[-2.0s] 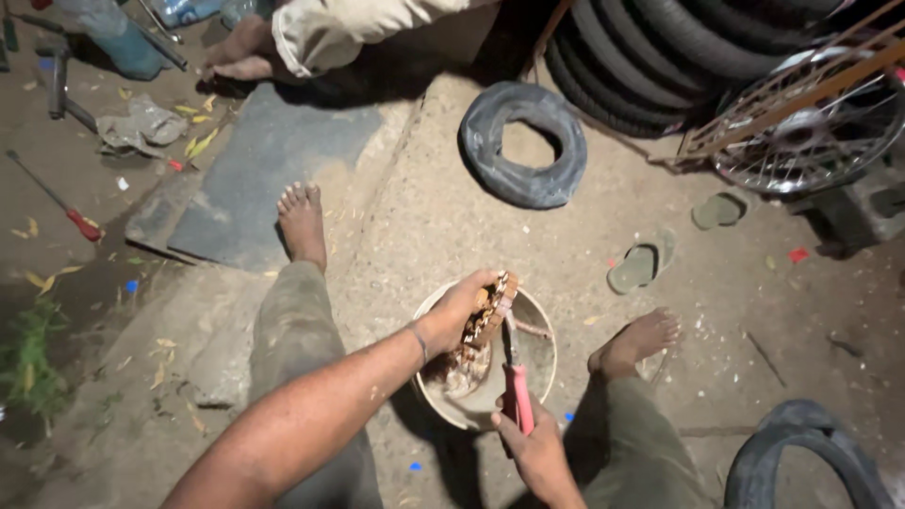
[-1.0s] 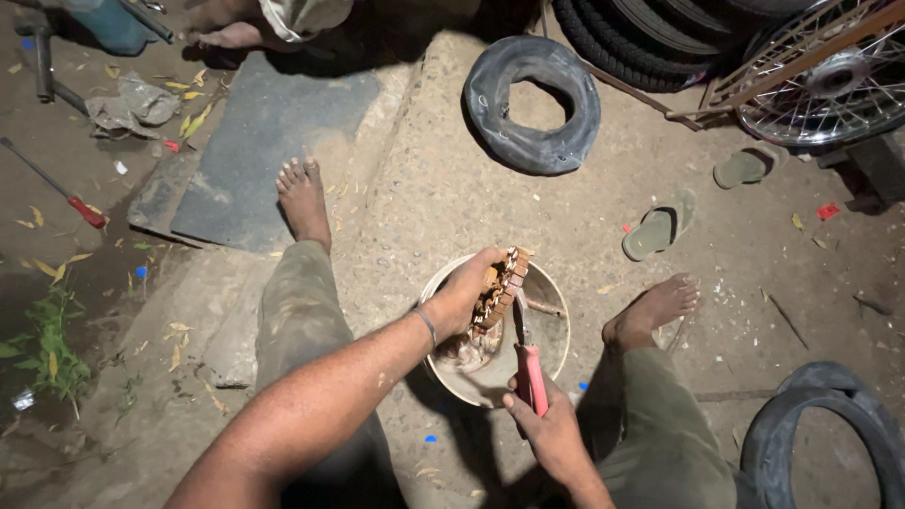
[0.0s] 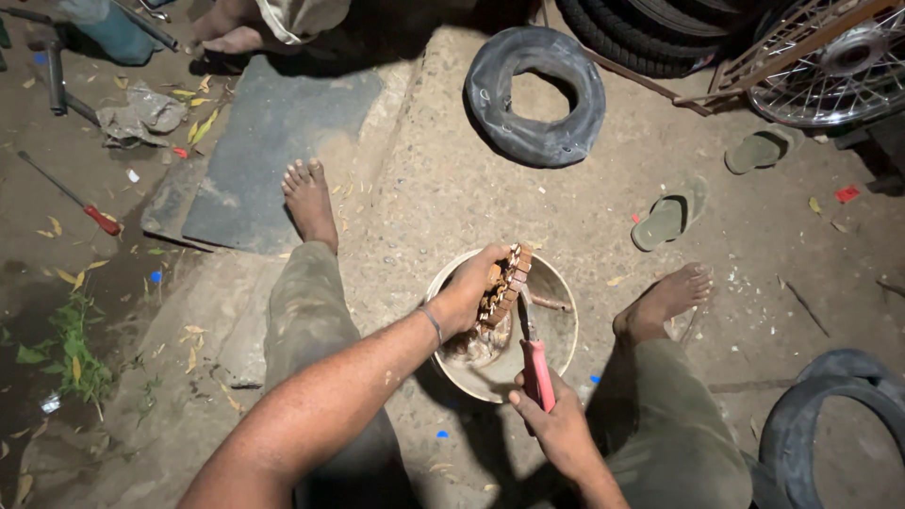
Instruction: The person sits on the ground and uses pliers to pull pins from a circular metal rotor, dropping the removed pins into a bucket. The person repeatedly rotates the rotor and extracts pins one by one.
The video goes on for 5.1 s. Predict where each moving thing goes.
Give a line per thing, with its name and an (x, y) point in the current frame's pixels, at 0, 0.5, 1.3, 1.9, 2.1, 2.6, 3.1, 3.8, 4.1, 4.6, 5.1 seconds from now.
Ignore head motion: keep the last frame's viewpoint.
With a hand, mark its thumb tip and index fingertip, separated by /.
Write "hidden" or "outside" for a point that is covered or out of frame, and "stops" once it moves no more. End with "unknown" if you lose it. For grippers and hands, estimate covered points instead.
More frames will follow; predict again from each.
left hand: (506, 248)/(518, 268) (504, 248)/(514, 269) (504, 246)/(511, 271) (504, 251)/(505, 277) (496, 251)/(504, 274) (500, 252)/(505, 273) (501, 251)/(510, 272) (502, 251)/(508, 271) (499, 249)/(499, 277) (499, 251)/(503, 272) (498, 246)/(510, 265)

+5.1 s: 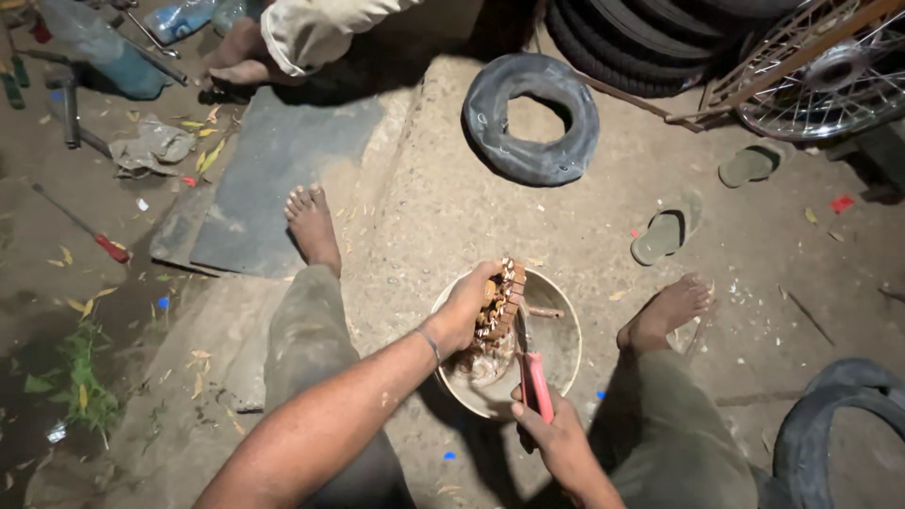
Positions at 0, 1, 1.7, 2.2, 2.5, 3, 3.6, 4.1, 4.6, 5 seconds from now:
circular metal rotor: (501, 300) (524, 297) (504, 297) (512, 309) (497, 284) (497, 278) (487, 277) (488, 282) (491, 283) (496, 286)
pink-handled pliers: (532, 363) (555, 381) (550, 373) (527, 376) (535, 369) (540, 370) (553, 363) (638, 360) (551, 372) (541, 380)
left hand: (500, 265)/(512, 283) (518, 272)/(538, 257) (524, 284)/(512, 268) (530, 330)/(520, 287) (511, 280)/(492, 256) (487, 254)/(483, 247) (460, 229)/(467, 247) (469, 240)/(475, 254) (473, 242)/(477, 258) (477, 242)/(481, 258)
right hand: (516, 408)/(515, 402) (527, 422)/(526, 411) (545, 404)/(555, 390) (532, 408)/(553, 391) (526, 403)/(549, 396) (526, 406)/(543, 407) (533, 397)/(546, 400) (597, 387)/(608, 392) (547, 406)/(559, 407) (540, 416)/(549, 401)

